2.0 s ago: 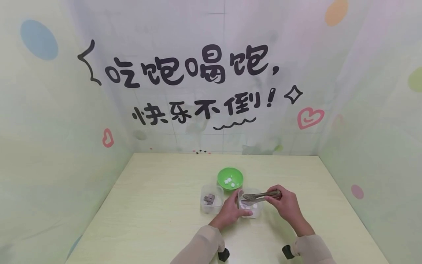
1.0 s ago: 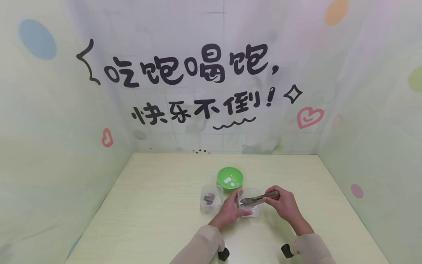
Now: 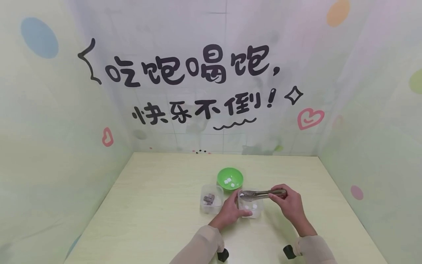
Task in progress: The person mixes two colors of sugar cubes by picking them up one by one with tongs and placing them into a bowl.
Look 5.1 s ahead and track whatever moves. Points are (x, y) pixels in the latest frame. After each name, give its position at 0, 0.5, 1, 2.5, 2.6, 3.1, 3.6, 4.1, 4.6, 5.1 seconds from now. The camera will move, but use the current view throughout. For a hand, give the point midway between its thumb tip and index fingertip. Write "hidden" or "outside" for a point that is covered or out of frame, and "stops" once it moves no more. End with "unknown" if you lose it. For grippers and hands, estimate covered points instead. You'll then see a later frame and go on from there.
metal tongs: (263, 194) (264, 192) (264, 188) (258, 182) (259, 182) (265, 188) (263, 194) (262, 198) (260, 200) (261, 201)
white sugar cube: (242, 196) (242, 192) (240, 187) (232, 180) stops
right hand: (264, 192) (266, 191) (266, 188) (259, 182) (260, 182) (266, 187) (265, 193) (264, 196) (261, 198) (260, 199)

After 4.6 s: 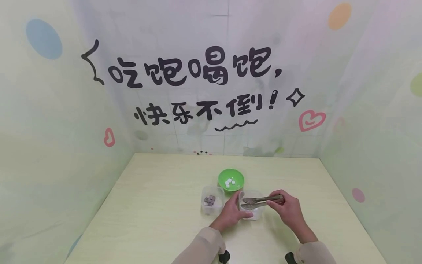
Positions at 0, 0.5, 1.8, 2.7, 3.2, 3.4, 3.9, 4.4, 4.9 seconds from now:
metal tongs: (262, 201) (262, 203) (266, 194) (261, 184) (258, 181) (257, 180) (259, 181) (261, 187) (265, 195)
white sugar cube: (247, 208) (246, 208) (245, 193) (240, 182) (237, 179) (235, 178) (232, 181) hidden hidden
right hand: (263, 199) (261, 200) (268, 193) (262, 183) (258, 180) (257, 180) (260, 181) (263, 186) (268, 193)

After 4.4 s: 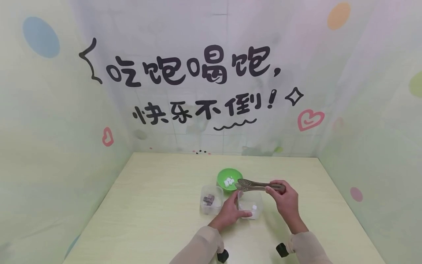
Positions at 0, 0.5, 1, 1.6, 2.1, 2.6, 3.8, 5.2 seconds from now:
metal tongs: (260, 186) (264, 194) (264, 200) (262, 201) (262, 201) (261, 202) (264, 196) (257, 180)
white sugar cube: hidden hidden hidden hidden hidden (243, 207) (242, 195) (235, 178)
right hand: (262, 185) (267, 192) (266, 196) (262, 198) (262, 199) (260, 200) (266, 194) (257, 180)

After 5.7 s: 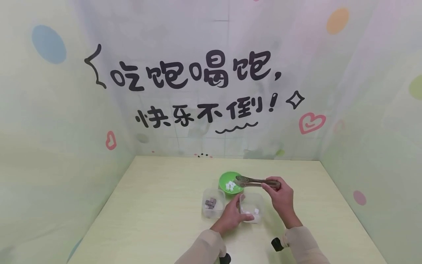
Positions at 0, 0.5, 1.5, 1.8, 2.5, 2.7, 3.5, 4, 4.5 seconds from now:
metal tongs: (257, 183) (262, 186) (266, 194) (267, 198) (266, 203) stops
right hand: (258, 182) (263, 186) (269, 193) (269, 197) (267, 200) (266, 200) stops

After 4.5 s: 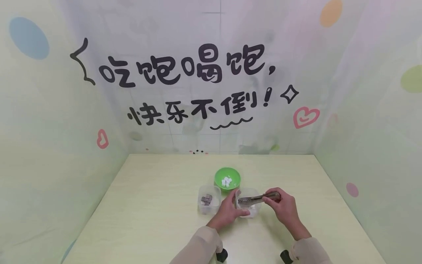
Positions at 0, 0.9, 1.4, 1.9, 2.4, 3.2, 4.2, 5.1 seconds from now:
metal tongs: (259, 199) (262, 189) (257, 181) (253, 179) (251, 179) (251, 179) (258, 183) (264, 193)
white sugar cube: (239, 202) (240, 189) (235, 181) (232, 178) (228, 181) hidden hidden hidden
right hand: (258, 196) (263, 187) (258, 181) (253, 176) (251, 176) (251, 177) (260, 182) (266, 190)

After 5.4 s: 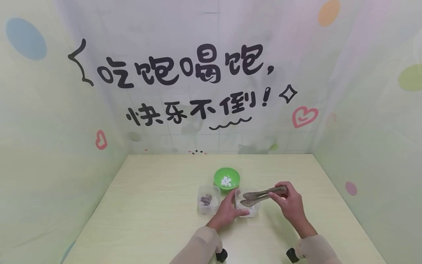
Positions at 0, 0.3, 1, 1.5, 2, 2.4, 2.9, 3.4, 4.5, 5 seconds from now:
metal tongs: (263, 195) (263, 195) (262, 195) (260, 196) (260, 196) (261, 194) (261, 189) (260, 183) (251, 174) (249, 173)
white sugar cube: hidden hidden hidden hidden (246, 203) (243, 199) (242, 193) (238, 187) (231, 176) (228, 180)
right hand: (266, 190) (266, 190) (262, 190) (258, 192) (259, 192) (261, 189) (263, 185) (262, 180) (252, 170) (251, 169)

